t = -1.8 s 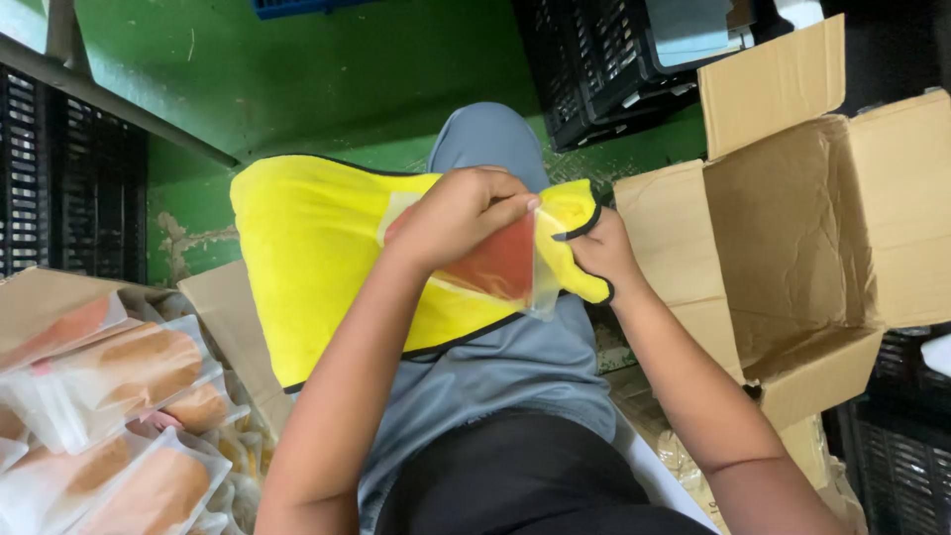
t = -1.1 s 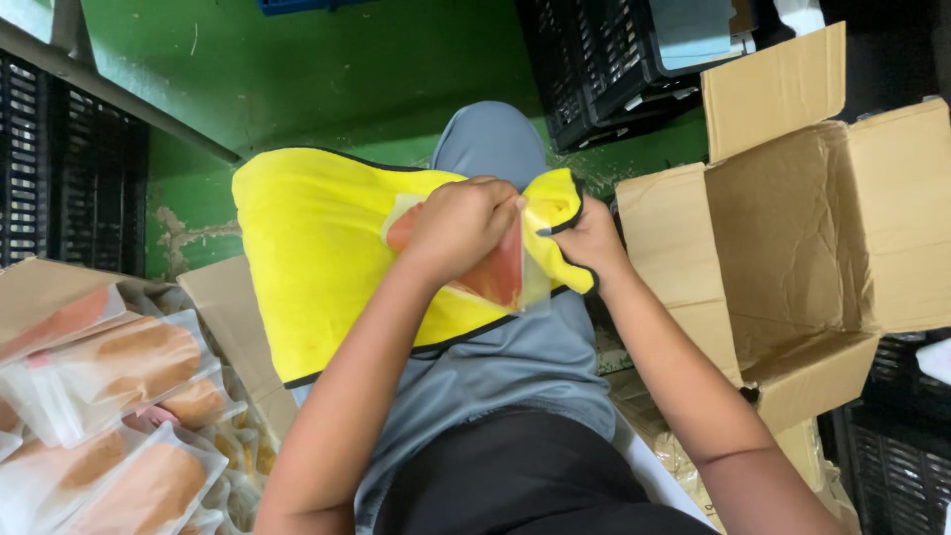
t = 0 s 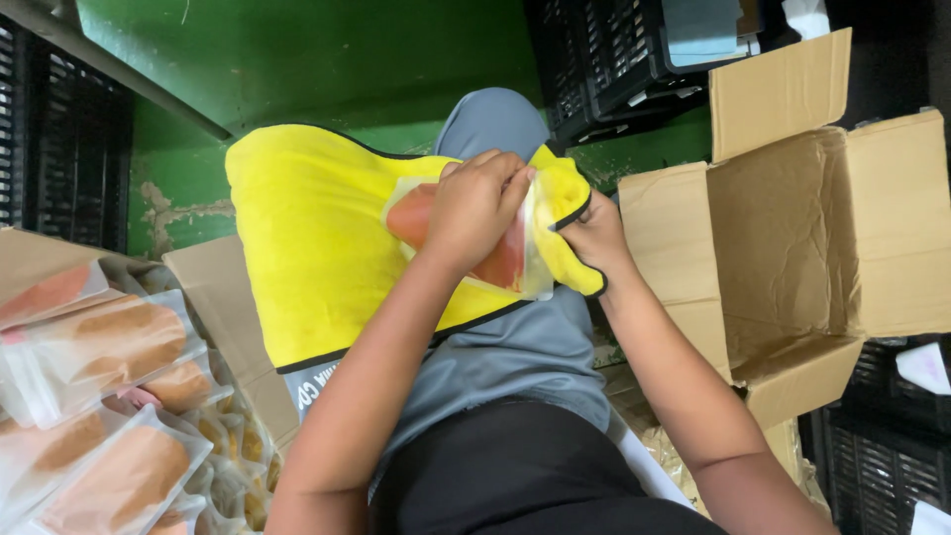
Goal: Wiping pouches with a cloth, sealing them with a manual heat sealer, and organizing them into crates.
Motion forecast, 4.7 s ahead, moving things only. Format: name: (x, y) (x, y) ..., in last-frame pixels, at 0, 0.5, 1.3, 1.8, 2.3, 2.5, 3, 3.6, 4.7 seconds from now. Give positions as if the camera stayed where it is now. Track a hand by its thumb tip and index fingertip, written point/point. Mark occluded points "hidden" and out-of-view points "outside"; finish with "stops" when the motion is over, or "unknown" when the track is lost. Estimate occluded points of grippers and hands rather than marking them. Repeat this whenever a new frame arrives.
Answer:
yellow cloth with black trim: (349, 238) (355, 236) (342, 236) (342, 237) (341, 241) (341, 243) (340, 247) (344, 241) (429, 314)
clear pouch of red powder: (468, 238) (474, 218) (468, 236) (467, 241) (446, 226) (447, 225) (442, 229) (441, 225) (453, 188)
left hand: (530, 176)/(521, 186) (530, 155)/(521, 170) (533, 185)/(529, 195) (528, 195)/(519, 206) (523, 183)/(511, 188) (524, 175)/(510, 187) (518, 179)/(506, 189) (519, 178)/(509, 188) (376, 146)/(403, 154)
right hand: (541, 216)/(548, 194) (520, 273)/(506, 237) (537, 220)/(539, 197) (535, 208)/(536, 196) (518, 197)/(524, 190) (528, 189)/(526, 189) (529, 192)/(519, 189) (520, 219)/(517, 200) (626, 171)/(634, 135)

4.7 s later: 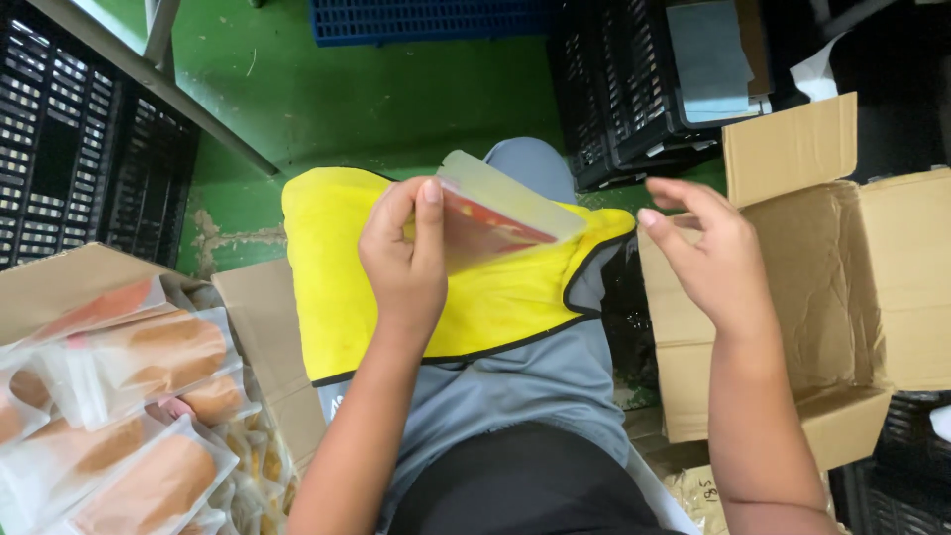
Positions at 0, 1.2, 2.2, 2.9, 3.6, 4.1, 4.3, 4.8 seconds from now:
clear pouch of red powder: (490, 223) (537, 58) outside outside outside outside outside outside
left hand: (429, 186)/(449, 193) (555, 175)/(438, 8) outside outside outside outside outside outside
right hand: (643, 215)/(650, 183) outside outside outside outside outside outside outside

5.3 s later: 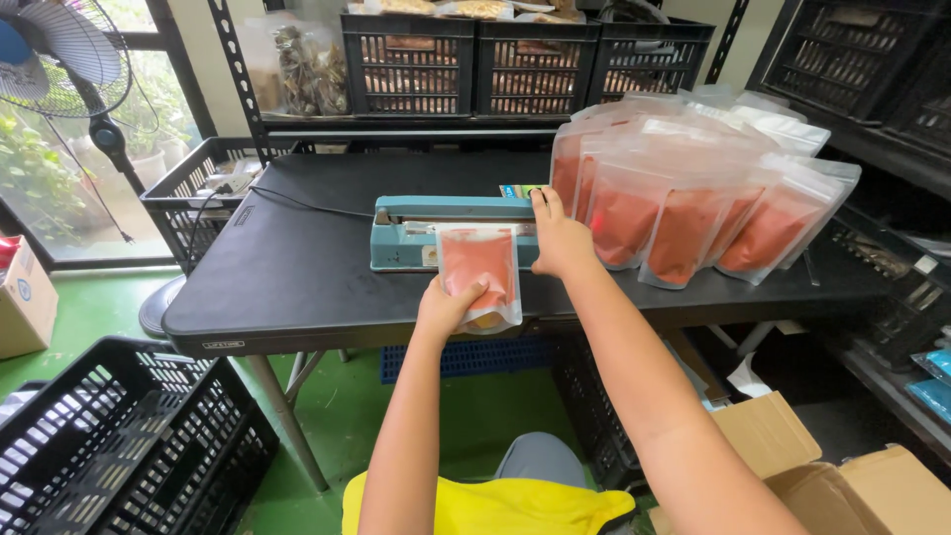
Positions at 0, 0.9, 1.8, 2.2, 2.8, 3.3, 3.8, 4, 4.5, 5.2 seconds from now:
clear pouch of red powder: (478, 272) (479, 272) (504, 267) (540, 264) (497, 268) (486, 273) stops
left hand: (500, 286)/(463, 275) (500, 285)/(463, 275) (515, 300)/(478, 269) (556, 303)/(523, 266) (505, 285)/(476, 278) (496, 283)/(470, 282) (496, 282)/(471, 281) (484, 280)/(463, 280) (495, 281)/(469, 279) (498, 286)/(472, 282)
right hand: (537, 271)/(536, 192) (537, 270)/(536, 195) (536, 179)/(540, 137) (562, 200)/(559, 199) (561, 190)/(545, 136) (543, 232)/(543, 185) (542, 247)/(542, 185) (542, 248)/(538, 188) (540, 245)/(538, 186) (534, 257)/(537, 192)

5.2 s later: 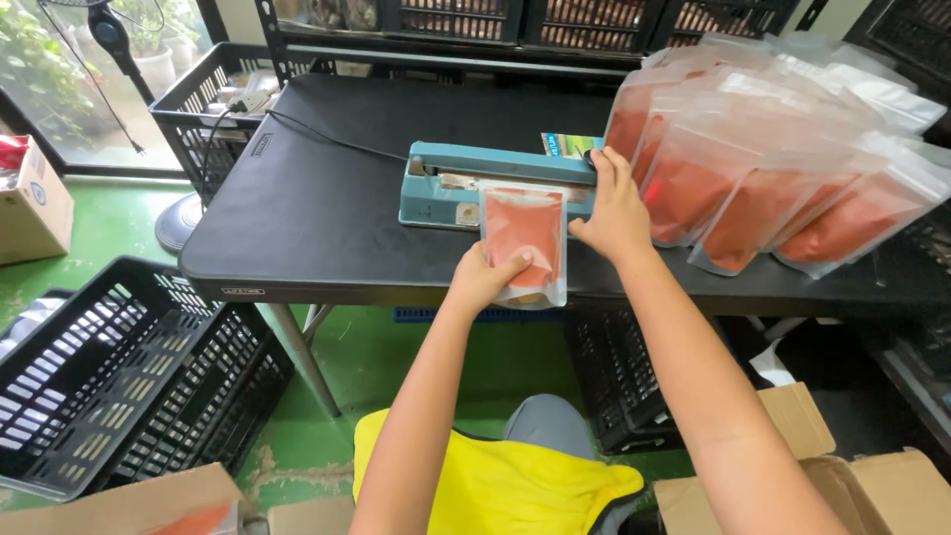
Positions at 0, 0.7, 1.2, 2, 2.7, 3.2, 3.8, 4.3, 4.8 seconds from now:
clear pouch of red powder: (525, 245) (526, 244) (527, 244) (660, 223) (719, 209) (638, 218) hidden hidden hidden
red powder pouch with pink label: (193, 522) (193, 522) (193, 522) (193, 522) (193, 522) (193, 522) (193, 522) (193, 522) (221, 517)
left hand: (538, 259)/(506, 247) (539, 261)/(505, 249) (538, 259)/(506, 248) (640, 271)/(621, 232) (577, 260)/(574, 236) (338, 347)/(335, 333) outside (204, 516)/(227, 531) (216, 520)/(231, 527)
right hand: (577, 226)/(592, 154) (564, 220)/(596, 154) (576, 227)/(596, 151) (690, 173)/(689, 167) (689, 197)/(707, 139) (409, 325)/(395, 304) (198, 525)/(183, 512) outside/(213, 533) outside/(206, 492)

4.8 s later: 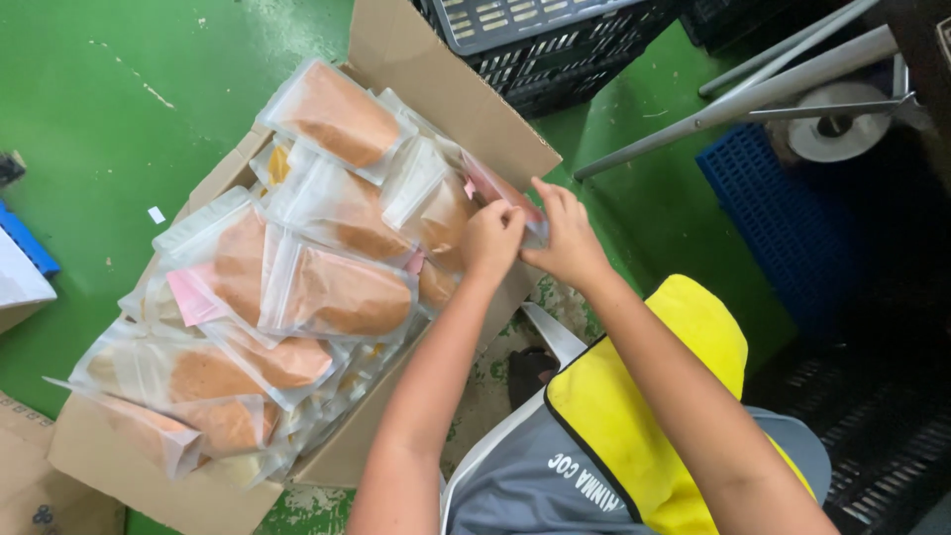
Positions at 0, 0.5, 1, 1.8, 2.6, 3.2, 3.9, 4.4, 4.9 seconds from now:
red powder pouch with pink label: (502, 196) (594, 187) (791, 355) (830, 475) (805, 482) (819, 496) (748, 437) (768, 460) (772, 469)
left hand: (518, 210)/(514, 223) (652, 255)/(625, 268) (784, 299)/(776, 272) (893, 475)/(877, 495) (872, 504)/(864, 520) (910, 530)/outside (797, 443)/(788, 454) (822, 475)/(818, 486) (813, 479)/(814, 491)
right hand: (521, 255)/(532, 178) (597, 275)/(614, 218) (810, 447)/(816, 394) outside/(832, 520) (846, 517)/(855, 521) (868, 533)/(875, 534) (836, 513)/(848, 514) (806, 500)/(816, 502) (823, 511)/(834, 524)

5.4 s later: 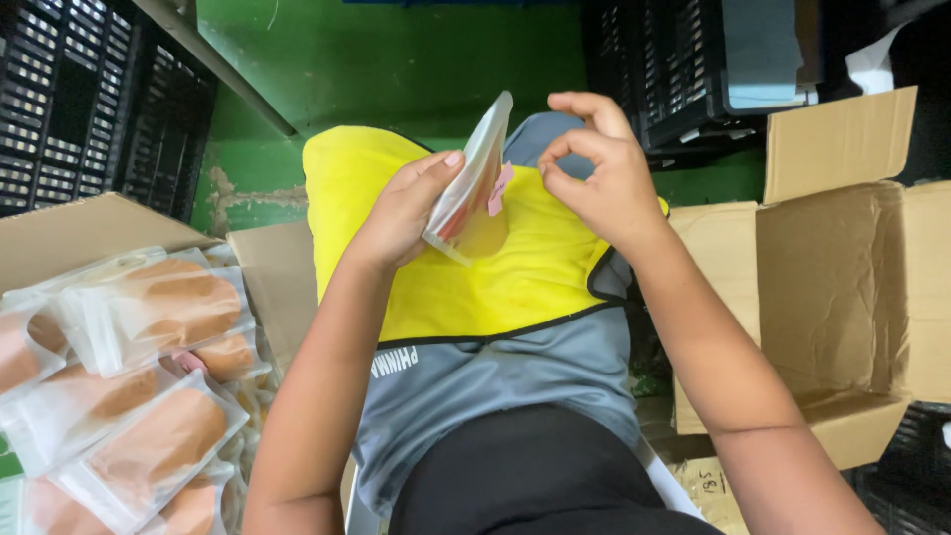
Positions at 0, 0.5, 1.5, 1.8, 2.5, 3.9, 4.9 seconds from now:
yellow cloth with black trim: (473, 285) (473, 285) (473, 285) (481, 236) (458, 237) (437, 233) (431, 243)
red powder pouch with pink label: (473, 186) (465, 183) (528, 209) (531, 218) (526, 225) (526, 260) (528, 260)
left hand: (461, 157)/(488, 185) (441, 159)/(452, 189) (587, 265)/(576, 264) (592, 290)/(578, 281) (597, 290)/(576, 286) (572, 227)/(568, 229) (583, 219)/(568, 231)
right hand: (546, 161)/(544, 168) (641, 164)/(664, 89) (676, 223)/(698, 215) (587, 272)/(581, 243) (596, 232)/(594, 215) (582, 242)/(585, 208) (591, 232)/(600, 209)

